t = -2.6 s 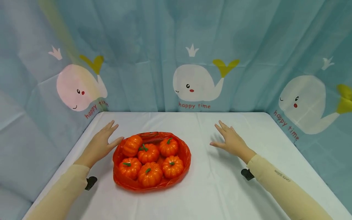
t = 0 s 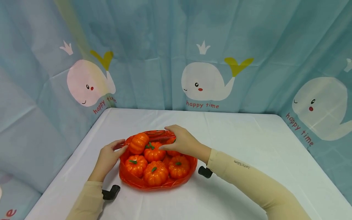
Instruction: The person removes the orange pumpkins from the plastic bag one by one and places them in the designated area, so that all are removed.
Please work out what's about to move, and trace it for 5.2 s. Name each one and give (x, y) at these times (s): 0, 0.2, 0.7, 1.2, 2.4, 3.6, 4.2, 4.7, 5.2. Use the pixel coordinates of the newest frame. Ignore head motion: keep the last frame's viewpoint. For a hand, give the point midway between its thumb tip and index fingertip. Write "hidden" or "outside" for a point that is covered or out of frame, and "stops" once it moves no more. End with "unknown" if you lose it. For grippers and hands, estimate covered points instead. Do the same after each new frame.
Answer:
small orange pumpkin: (139, 143) (139, 143) (139, 143) (139, 143) (138, 143) (139, 142) (144, 134) (160, 128) (178, 126)
right hand: (158, 139) (153, 140) (142, 139) (137, 139) (133, 143) (134, 141) (140, 132) (158, 126) (177, 124)

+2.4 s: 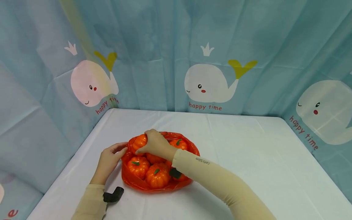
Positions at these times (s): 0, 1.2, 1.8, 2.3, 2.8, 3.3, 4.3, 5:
small orange pumpkin: (141, 144) (142, 143) (147, 135) (164, 130) (182, 128) (197, 129) (212, 134) (214, 136)
right hand: (136, 144) (137, 142) (143, 133) (161, 127) (181, 125) (197, 128) (213, 133) (215, 134)

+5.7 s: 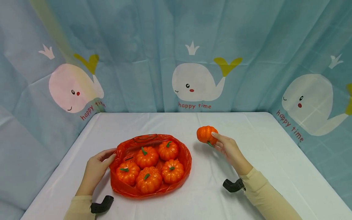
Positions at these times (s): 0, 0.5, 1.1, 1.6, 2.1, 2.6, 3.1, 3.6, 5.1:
small orange pumpkin: (207, 135) (211, 134) (215, 132) (218, 135) (217, 135) stops
right hand: (211, 134) (215, 134) (218, 135) (220, 137) (218, 139) (215, 142) (216, 143) (216, 144) (212, 142)

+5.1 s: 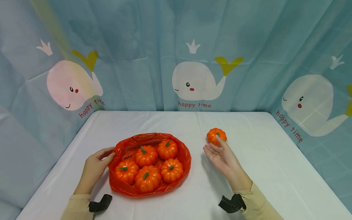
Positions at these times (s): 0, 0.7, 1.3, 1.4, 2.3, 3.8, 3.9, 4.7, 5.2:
right hand: (212, 141) (206, 142) (199, 144) (198, 143) (179, 149) (167, 169) stops

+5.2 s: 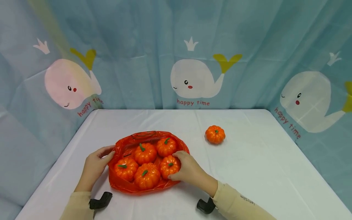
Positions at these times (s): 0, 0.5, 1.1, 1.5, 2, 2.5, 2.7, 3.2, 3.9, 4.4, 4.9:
small orange pumpkin: (170, 167) (173, 161) (183, 152) (190, 149) (199, 145) (208, 143) (214, 141) (227, 134) (238, 132) stops
right hand: (166, 168) (169, 160) (178, 154) (187, 150) (196, 145) (206, 143) (212, 141) (227, 134) (238, 131) stops

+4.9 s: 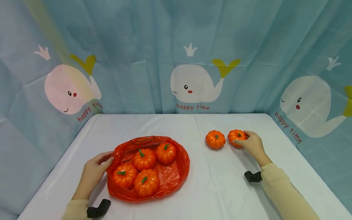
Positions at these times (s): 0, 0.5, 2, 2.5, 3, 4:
right hand: (238, 137) (238, 135) (165, 166) (151, 175) (146, 178) (142, 181)

